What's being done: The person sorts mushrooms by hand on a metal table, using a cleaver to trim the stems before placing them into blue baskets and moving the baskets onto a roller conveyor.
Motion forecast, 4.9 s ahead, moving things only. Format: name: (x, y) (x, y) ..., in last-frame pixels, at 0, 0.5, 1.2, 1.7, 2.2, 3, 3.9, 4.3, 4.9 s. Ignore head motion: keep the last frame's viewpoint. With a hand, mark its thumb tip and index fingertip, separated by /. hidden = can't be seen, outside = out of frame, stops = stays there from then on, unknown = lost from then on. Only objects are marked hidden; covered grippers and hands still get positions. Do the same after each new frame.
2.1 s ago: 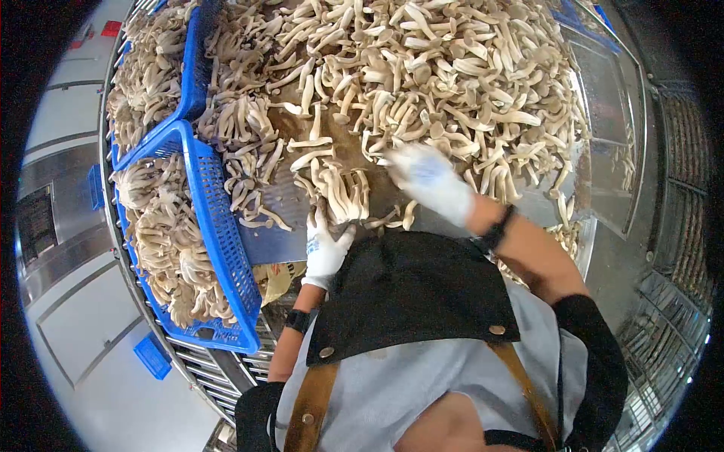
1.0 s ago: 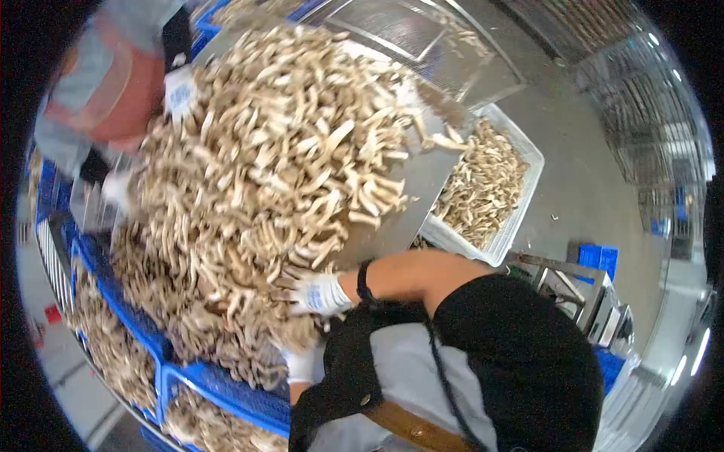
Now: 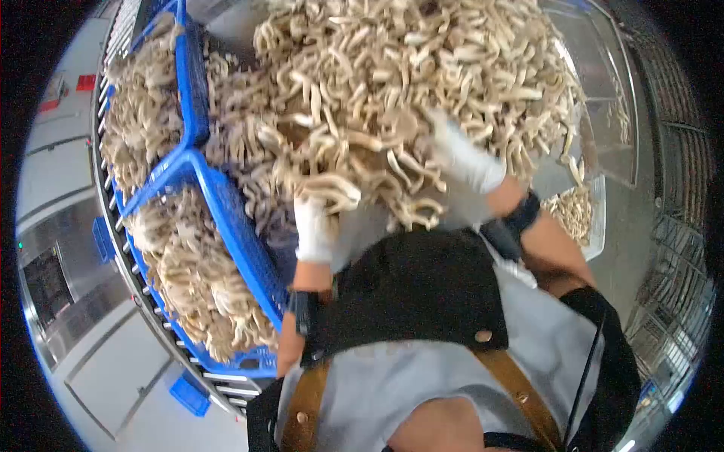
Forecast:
handful of loose mushrooms: (330, 189) (365, 204) hidden hidden hidden hidden hidden hidden hidden
left hand: (328, 183)/(338, 178) (348, 184)/(364, 178) (309, 176)/(300, 156) (315, 191)/(305, 170) (388, 117)/(370, 107) (320, 153)/(313, 136) (300, 162)/(296, 153) (343, 195)/(319, 176) (351, 185)/(335, 168)
right hand: (417, 140)/(411, 113) (372, 209)/(357, 182) (456, 370)/(440, 356) (461, 376)/(469, 359) (413, 134)/(427, 107) (405, 115)/(411, 101) (395, 85)/(380, 72) (409, 72)/(393, 49) (409, 124)/(404, 96)

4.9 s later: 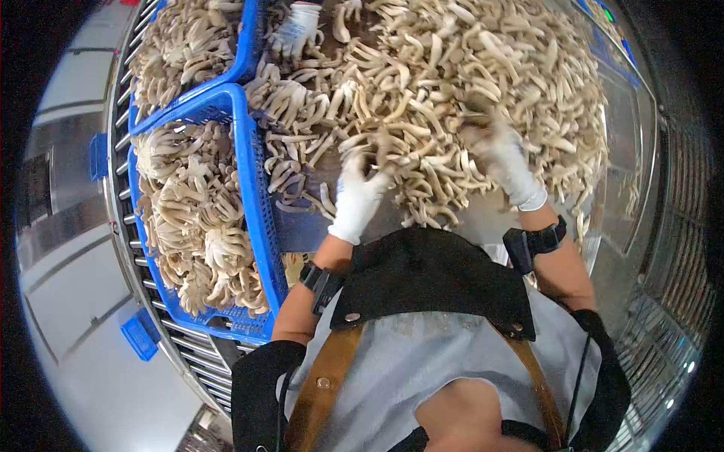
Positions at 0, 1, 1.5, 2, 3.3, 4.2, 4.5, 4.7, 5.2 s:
handful of loose mushrooms: hidden (291, 106) (324, 89) (342, 91) hidden hidden hidden hidden hidden
left hand: (394, 173)/(382, 151) (370, 160)/(362, 143) (328, 103)/(308, 89) (317, 105)/(336, 104) (402, 49)/(380, 33) (369, 229)/(353, 199) (292, 332)/(273, 307) (255, 364)/(245, 347) (173, 346)/(174, 341)
right hand: (467, 136)/(470, 109) (416, 84)/(402, 76) (410, 77)/(402, 64) (339, 129)/(343, 85) (411, 142)/(401, 129) (517, 43)/(508, 20) (524, 16)/outside outside (235, 299)/(213, 273)

